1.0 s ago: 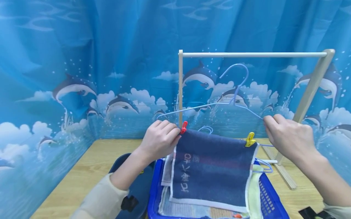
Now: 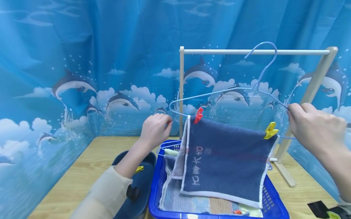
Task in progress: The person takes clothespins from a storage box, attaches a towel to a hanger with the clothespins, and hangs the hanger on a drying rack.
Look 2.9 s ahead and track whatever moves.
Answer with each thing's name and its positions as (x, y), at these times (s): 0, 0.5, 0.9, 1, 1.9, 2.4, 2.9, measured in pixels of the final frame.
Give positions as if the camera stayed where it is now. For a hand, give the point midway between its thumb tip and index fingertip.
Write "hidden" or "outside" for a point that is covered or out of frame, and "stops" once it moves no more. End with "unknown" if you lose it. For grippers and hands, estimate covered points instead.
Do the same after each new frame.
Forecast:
navy towel with white trim: (226, 160) (233, 158) (235, 156) (235, 155) (248, 148) (253, 140) (256, 134)
light blue wire hanger: (255, 90) (264, 85) (266, 83) (267, 82) (283, 72) (288, 68) (290, 67)
red clothespin: (199, 116) (205, 111) (208, 109) (209, 107) (224, 96) (232, 89) (236, 86)
yellow clothespin: (270, 131) (278, 128) (280, 127) (281, 126) (296, 118) (301, 113) (302, 110)
left hand: (171, 123) (177, 113) (180, 112) stops
right hand: (292, 114) (299, 108) (303, 108) (304, 108) (325, 100) (331, 95) (332, 98)

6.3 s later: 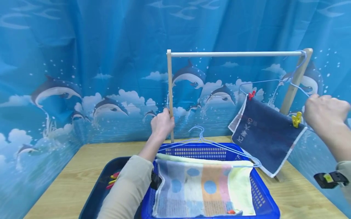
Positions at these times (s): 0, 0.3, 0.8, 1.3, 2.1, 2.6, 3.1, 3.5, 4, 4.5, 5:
left hand: (171, 116) (171, 116) (171, 116) (171, 117) (164, 134) (155, 156) (150, 174) (149, 176) stops

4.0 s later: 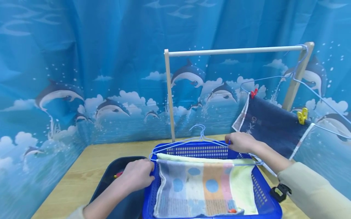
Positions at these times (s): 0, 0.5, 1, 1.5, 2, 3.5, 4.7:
light blue wire hanger: (202, 138) (202, 138) (202, 138) (203, 138) (204, 137) (205, 129) (208, 125)
right hand: (227, 147) (225, 147) (227, 148) (231, 148) (229, 149) (235, 139) (239, 131)

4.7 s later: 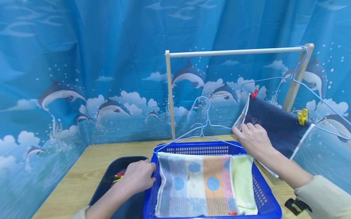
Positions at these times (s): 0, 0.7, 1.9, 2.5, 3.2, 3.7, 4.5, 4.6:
pastel polka-dot towel: (195, 184) (196, 181) (201, 175) (197, 159) stops
light blue wire hanger: (208, 125) (213, 118) (230, 103) (231, 94) (237, 94) stops
left hand: (152, 177) (152, 177) (153, 177) (151, 179) (140, 167) (133, 160) (128, 166) (129, 167)
right hand: (239, 132) (244, 125) (261, 113) (262, 108) (266, 112) stops

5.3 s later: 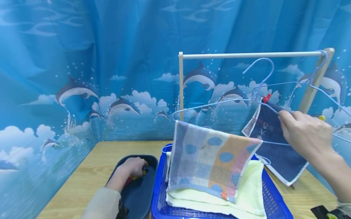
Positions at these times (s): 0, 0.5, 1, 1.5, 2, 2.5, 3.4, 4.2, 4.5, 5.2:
light blue wire hanger: (254, 100) (254, 100) (253, 101) (253, 101) (253, 102) (252, 102) (251, 102) (249, 102) stops
yellow clothespin: (142, 173) (144, 173) (145, 170) (145, 169) (146, 167) (148, 164) (148, 159) (144, 157) (142, 158) (150, 148)
left hand: (144, 173) (144, 172) (146, 168) (146, 167) (146, 168) (149, 166) (147, 159) (144, 158) (143, 159) (148, 150)
right hand: (282, 118) (283, 119) (282, 119) (282, 120) (281, 120) (281, 121) (281, 120) (278, 120) (277, 120) (275, 121)

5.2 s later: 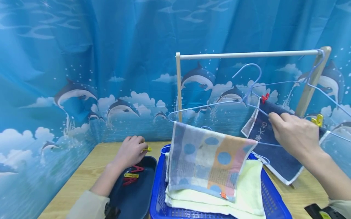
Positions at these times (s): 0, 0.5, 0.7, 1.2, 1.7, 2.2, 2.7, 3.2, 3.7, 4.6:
light blue wire hanger: (245, 102) (243, 102) (242, 102) (241, 102) (240, 102) (239, 102) (238, 104) (238, 105) (238, 106) (236, 104)
yellow clothespin: (148, 149) (147, 142) (150, 138) (159, 135) (170, 132) (178, 131) (178, 128) (179, 132) stops
left hand: (146, 151) (147, 143) (150, 138) (161, 136) (172, 133) (181, 132) (180, 128) (181, 131) stops

